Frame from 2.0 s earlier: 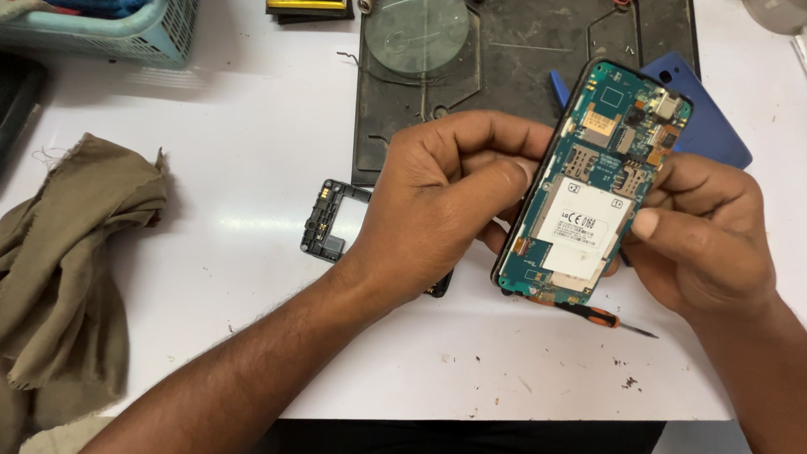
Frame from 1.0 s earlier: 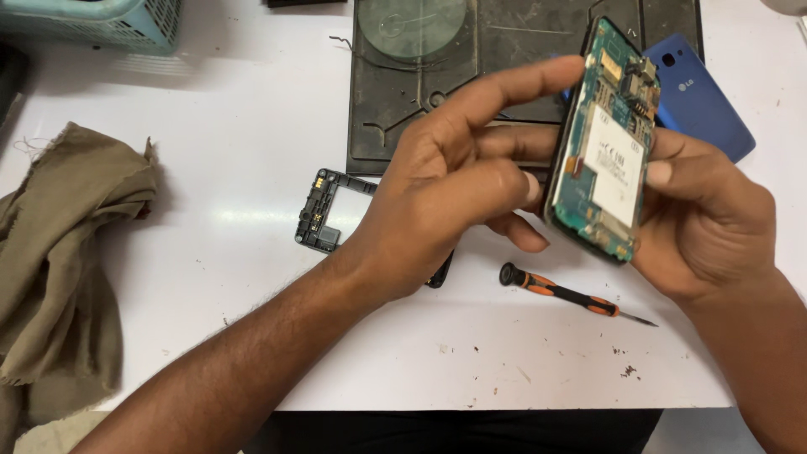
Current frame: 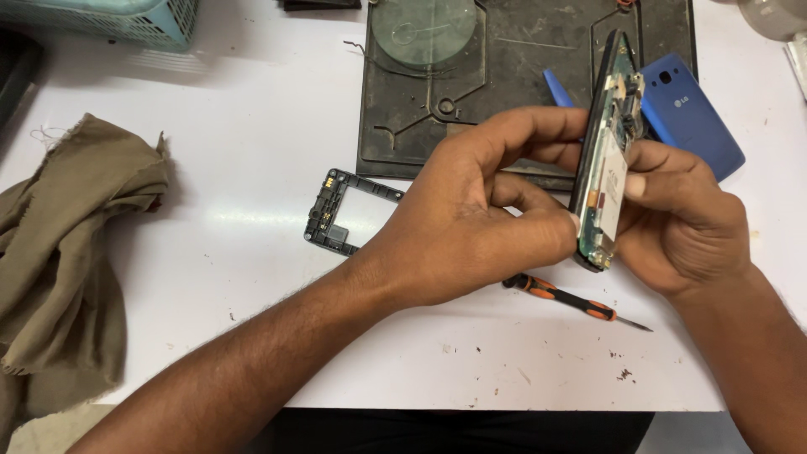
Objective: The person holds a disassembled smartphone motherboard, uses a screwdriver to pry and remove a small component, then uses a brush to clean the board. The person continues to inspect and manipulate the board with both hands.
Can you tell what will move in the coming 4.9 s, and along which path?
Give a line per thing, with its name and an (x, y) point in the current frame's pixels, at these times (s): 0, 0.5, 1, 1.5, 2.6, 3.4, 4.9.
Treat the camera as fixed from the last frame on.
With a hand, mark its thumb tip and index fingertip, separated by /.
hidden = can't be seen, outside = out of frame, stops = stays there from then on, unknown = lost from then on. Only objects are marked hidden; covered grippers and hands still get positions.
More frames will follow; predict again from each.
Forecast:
disassembled smartphone with green motherboard: (607, 151) (597, 155) (600, 155) (591, 155) (569, 122) (567, 122) (544, 141)
left hand: (572, 223)/(584, 128) (570, 240)/(573, 135) (553, 214)/(571, 131) (539, 197)/(555, 133) (532, 184)/(532, 106) (540, 185)/(528, 99) (497, 146)/(486, 31)
right hand: (639, 181)/(609, 180) (637, 188)/(607, 181) (643, 186)/(606, 170) (652, 175)/(613, 151) (568, 226)/(611, 137) (578, 223)/(610, 133) (564, 250)/(603, 144)

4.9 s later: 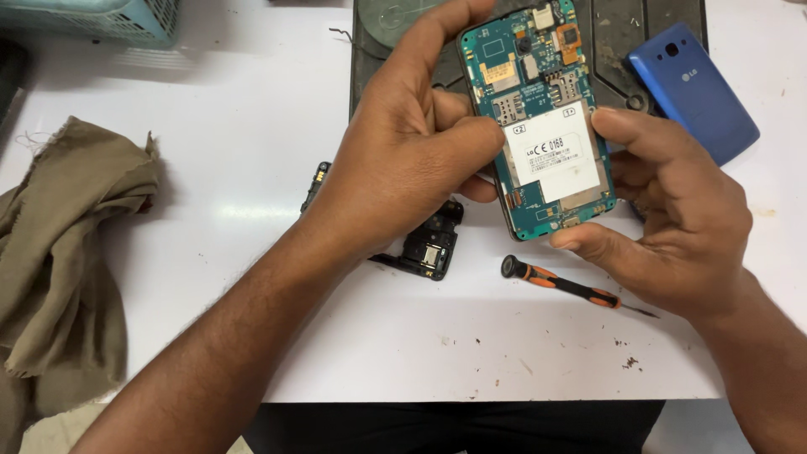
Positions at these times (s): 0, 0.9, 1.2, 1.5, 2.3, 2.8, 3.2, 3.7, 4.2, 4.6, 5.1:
disassembled smartphone with green motherboard: (537, 121) (538, 125) (539, 125) (541, 128) (552, 127) (557, 132) (554, 137) (558, 136) (548, 123) stops
left hand: (488, 129)/(472, 6) (489, 128)/(481, 6) (469, 92)/(480, 6) (459, 78)/(487, 10) (483, 105)/outside (489, 108)/(496, 2) (495, 136)/(487, 22) (501, 133)/(482, 33) (498, 127)/(464, 30) (495, 134)/(468, 34) (495, 138)/(462, 33)
right hand: (562, 235)/(600, 122) (570, 236)/(602, 121) (572, 240)/(606, 118) (575, 244)/(607, 120) (598, 233)/(622, 113) (613, 231)/(627, 118) (602, 236)/(631, 111) (618, 225)/(657, 129) (596, 228)/(645, 135) (578, 213)/(644, 144) (595, 201)/(659, 139)

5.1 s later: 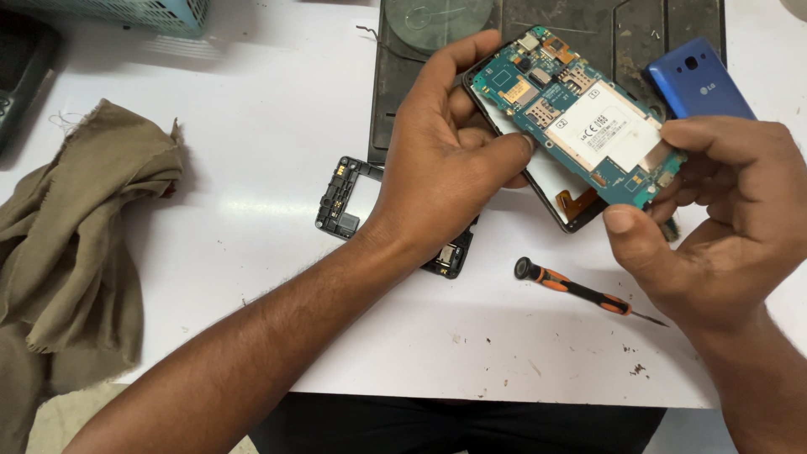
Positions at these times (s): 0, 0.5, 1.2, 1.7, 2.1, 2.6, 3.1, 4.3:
disassembled smartphone with green motherboard: (574, 125) (583, 125) (579, 124) (579, 121) (564, 112) (565, 126) (568, 153) (585, 232)
left hand: (518, 139)/(489, 36) (519, 150)/(492, 43) (516, 148)/(491, 34) (512, 149)/(497, 32) (513, 115)/(493, 13) (519, 120)/(510, 32) (524, 153)/(534, 59) (556, 212)/(588, 134)
right hand: (614, 206)/(679, 148) (643, 195)/(700, 144) (626, 211)/(706, 154) (629, 212)/(707, 150) (590, 224)/(687, 152) (618, 229)/(689, 153) (737, 161)/(701, 155) (663, 193)/(699, 152)

